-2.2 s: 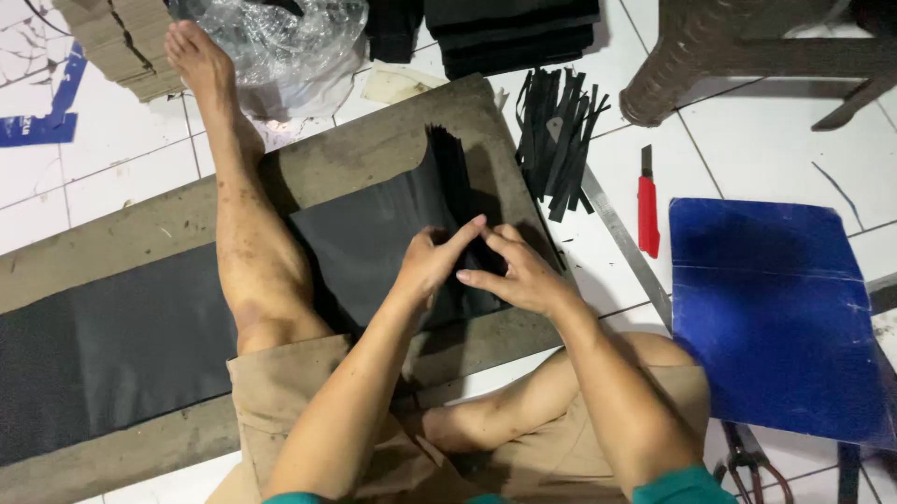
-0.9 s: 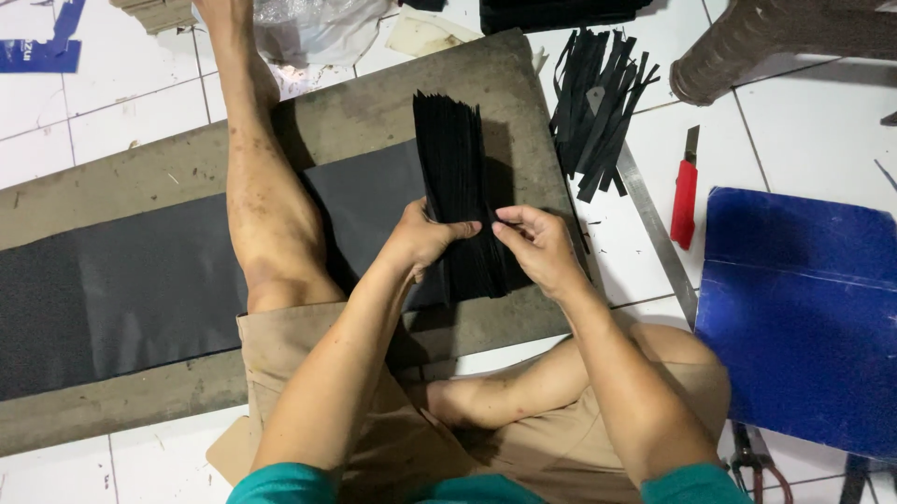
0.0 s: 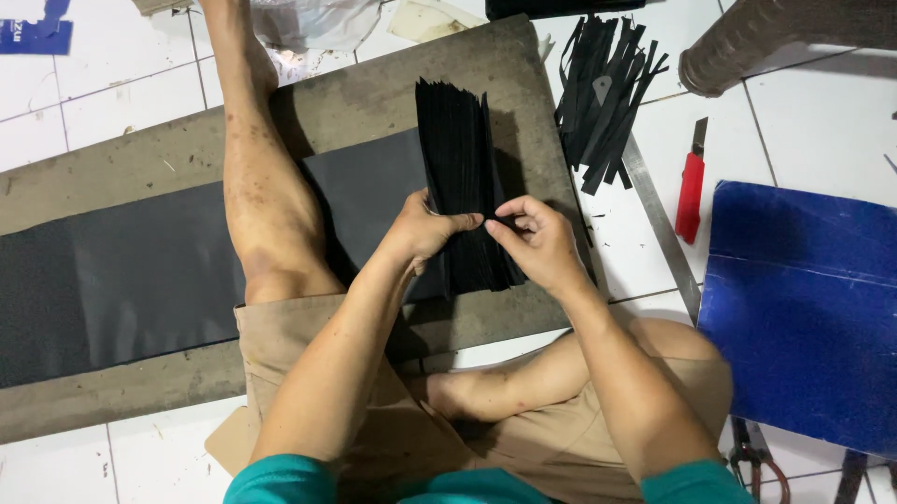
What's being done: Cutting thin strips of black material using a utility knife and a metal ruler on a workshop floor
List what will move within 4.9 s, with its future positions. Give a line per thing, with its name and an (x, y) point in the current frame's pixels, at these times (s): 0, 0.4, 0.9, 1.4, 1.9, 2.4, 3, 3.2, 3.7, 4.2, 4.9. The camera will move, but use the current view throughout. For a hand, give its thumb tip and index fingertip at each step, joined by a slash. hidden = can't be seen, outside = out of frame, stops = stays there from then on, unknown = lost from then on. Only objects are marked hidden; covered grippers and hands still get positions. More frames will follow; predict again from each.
right hand: (491, 231)/(498, 217) (508, 219)/(508, 213) (508, 218)/(505, 211) (496, 228)/(504, 211) (504, 227)/(506, 213) (489, 233)/(499, 221) (490, 235)/(495, 222) (499, 233)/(499, 220) (504, 230)/(503, 217) (510, 230)/(502, 218) (493, 232)/(496, 218)

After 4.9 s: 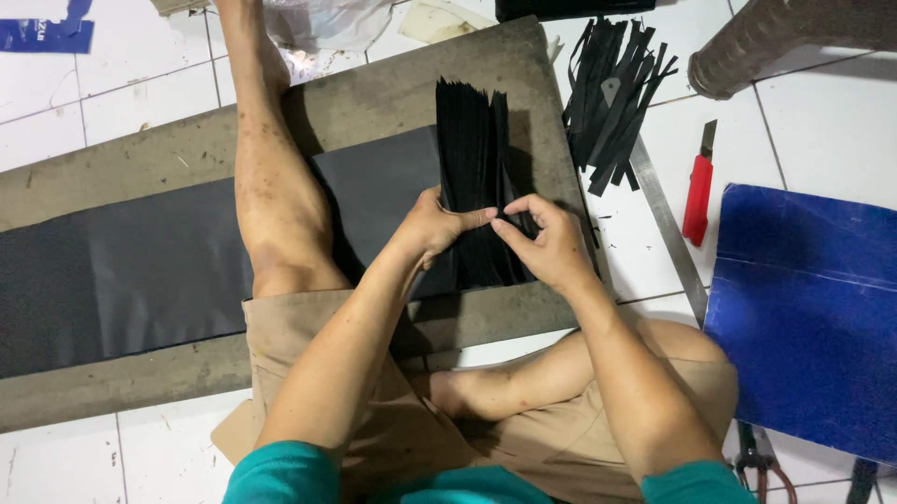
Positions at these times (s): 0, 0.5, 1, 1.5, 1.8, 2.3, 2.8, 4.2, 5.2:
right hand: (501, 227)/(504, 213) (512, 221)/(510, 213) (510, 220)/(510, 210) (520, 220)/(512, 208) (511, 220)/(514, 212) (520, 212)/(514, 211) (502, 221)/(508, 211) (514, 222)/(504, 205) (519, 219)/(514, 214)

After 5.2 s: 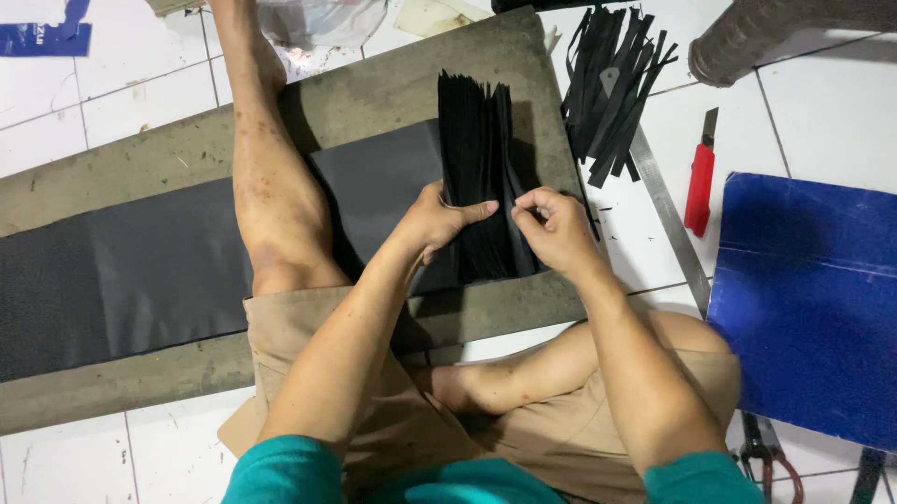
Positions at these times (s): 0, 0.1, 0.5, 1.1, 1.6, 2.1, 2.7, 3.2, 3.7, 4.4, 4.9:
right hand: (518, 217)/(513, 213) (520, 217)/(519, 196) (499, 223)/(506, 213) (522, 213)/(517, 210) (522, 216)/(512, 196) (511, 221)/(513, 217) (510, 224)/(511, 218) (507, 222)/(509, 218) (500, 226)/(511, 206) (508, 223)/(508, 214) (512, 223)/(512, 217)

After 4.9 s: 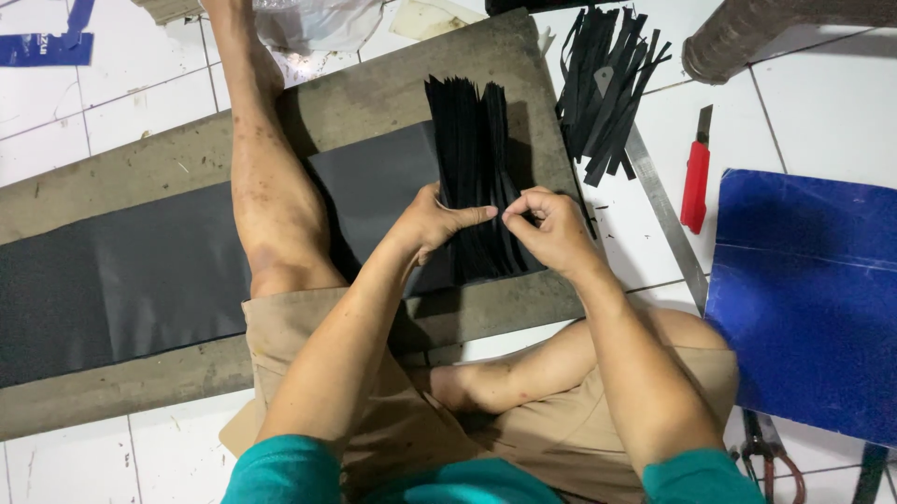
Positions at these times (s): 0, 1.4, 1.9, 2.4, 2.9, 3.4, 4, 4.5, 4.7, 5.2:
right hand: (508, 222)/(508, 217) (510, 225)/(512, 213) (526, 222)/(515, 209) (519, 213)/(519, 206) (515, 213)/(523, 212) (525, 212)/(511, 206) (523, 210)/(516, 208) (521, 211)/(511, 191) (500, 219)/(504, 211) (518, 217)/(517, 212)

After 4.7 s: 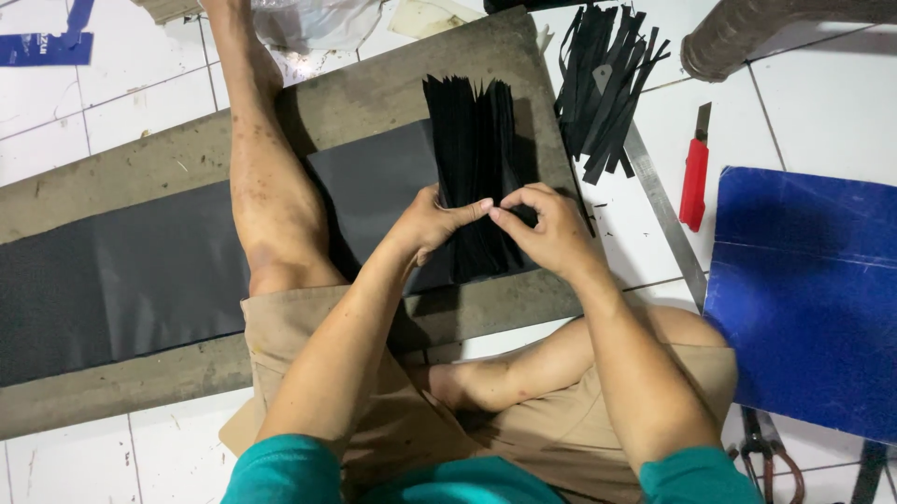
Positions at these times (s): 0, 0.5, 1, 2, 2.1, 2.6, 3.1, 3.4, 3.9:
right hand: (498, 218)/(502, 210) (516, 215)/(515, 211) (514, 214)/(504, 204) (511, 213)/(502, 203) (498, 217)/(503, 206) (517, 212)/(514, 213) (511, 211)/(517, 197) (501, 213)/(502, 203) (510, 214)/(506, 210)

